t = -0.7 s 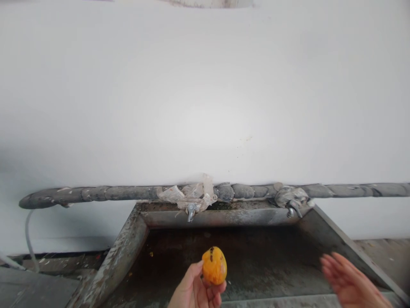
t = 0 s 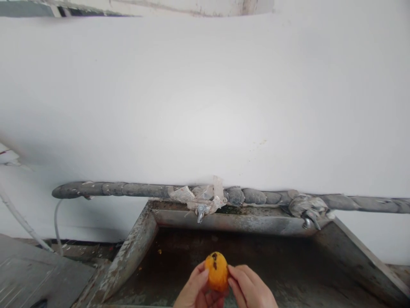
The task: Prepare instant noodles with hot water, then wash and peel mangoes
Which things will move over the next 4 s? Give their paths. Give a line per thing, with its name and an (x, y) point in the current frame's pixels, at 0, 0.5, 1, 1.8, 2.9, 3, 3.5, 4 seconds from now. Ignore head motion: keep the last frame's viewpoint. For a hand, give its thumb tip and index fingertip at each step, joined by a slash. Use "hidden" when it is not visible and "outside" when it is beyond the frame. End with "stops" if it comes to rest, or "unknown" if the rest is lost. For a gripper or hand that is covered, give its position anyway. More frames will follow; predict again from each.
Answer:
yellow-orange mango: (217, 270) (214, 270) (215, 273) (213, 275) (215, 280) (215, 278) (214, 283) (212, 274)
left hand: (208, 266)/(208, 262) (207, 267)/(206, 262) (205, 265)/(211, 265) (206, 275)/(206, 260) (207, 274)/(210, 263) (207, 276)/(211, 262) (207, 277)/(212, 267) (204, 267)/(216, 275)
right hand: (231, 278)/(224, 270) (228, 271)/(225, 275) (233, 278)/(228, 269) (231, 275)/(226, 280) (228, 276)/(224, 277) (231, 274)/(225, 280) (225, 274)/(226, 279) (230, 277)/(227, 271)

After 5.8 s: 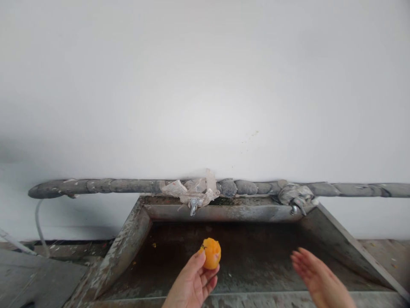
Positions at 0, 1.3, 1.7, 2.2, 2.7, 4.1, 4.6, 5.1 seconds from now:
yellow-orange mango: (211, 253) (204, 257) (206, 258) (207, 259) (207, 261) hidden hidden hidden
left hand: (204, 253)/(206, 252) (205, 269)/(196, 251) (202, 262)/(202, 255) (207, 269)/(201, 254) (200, 264)/(203, 255) unknown
right hand: (309, 255)/(304, 253) (215, 261)/(215, 265) (217, 258)/(217, 262) (219, 261)/(215, 263) (220, 256)/(224, 261) unknown

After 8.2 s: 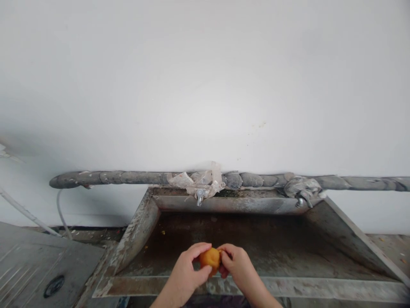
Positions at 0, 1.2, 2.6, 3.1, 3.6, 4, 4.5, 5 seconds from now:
yellow-orange mango: (210, 260) (213, 274) (212, 257) (226, 259) (219, 260) (218, 265) (218, 258) (227, 261)
left hand: (206, 269)/(211, 247) (210, 272)/(210, 254) (203, 258)/(208, 241) (220, 262)/(220, 242) (216, 267)/(214, 244) (215, 268)/(215, 247) (208, 258)/(213, 242) (221, 264)/(222, 244)
right hand: (223, 255)/(215, 256) (225, 267)/(224, 275) (269, 271)/(266, 269) (245, 253)/(239, 243) (232, 260)/(222, 255) (231, 260)/(228, 260) (337, 239)/(332, 237) (238, 263)/(230, 263)

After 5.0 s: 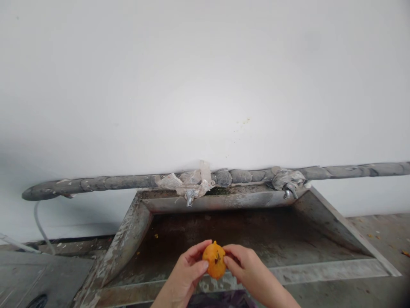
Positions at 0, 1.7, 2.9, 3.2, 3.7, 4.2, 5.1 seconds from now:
yellow-orange mango: (215, 260) (205, 247) (208, 253) (203, 247) (198, 248) (198, 250) (199, 252)
left hand: (208, 263)/(211, 243) (196, 240)/(206, 243) (203, 247)/(208, 242) (200, 246)/(199, 239) (201, 248)/(191, 241) (198, 251)/(193, 240) (202, 254)/(194, 243)

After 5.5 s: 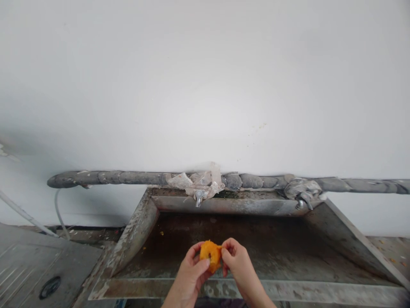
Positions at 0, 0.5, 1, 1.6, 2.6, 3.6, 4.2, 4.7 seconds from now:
yellow-orange mango: (210, 256) (210, 253) (211, 258) (211, 255) (209, 253) (209, 257) (211, 252) (207, 246)
left hand: (210, 258)/(205, 245) (211, 260)/(206, 241) (213, 265)/(208, 244) (207, 256)/(209, 250) (210, 258)/(203, 240) (206, 265)/(206, 243) (205, 255)/(210, 251) (204, 251)/(204, 242)
right hand: (221, 249)/(223, 252) (222, 255)/(217, 245) (226, 258)/(219, 259) (231, 247)/(228, 245) (221, 255)/(217, 256) (223, 257)/(219, 261) (228, 244)/(226, 248) (224, 256)/(222, 247)

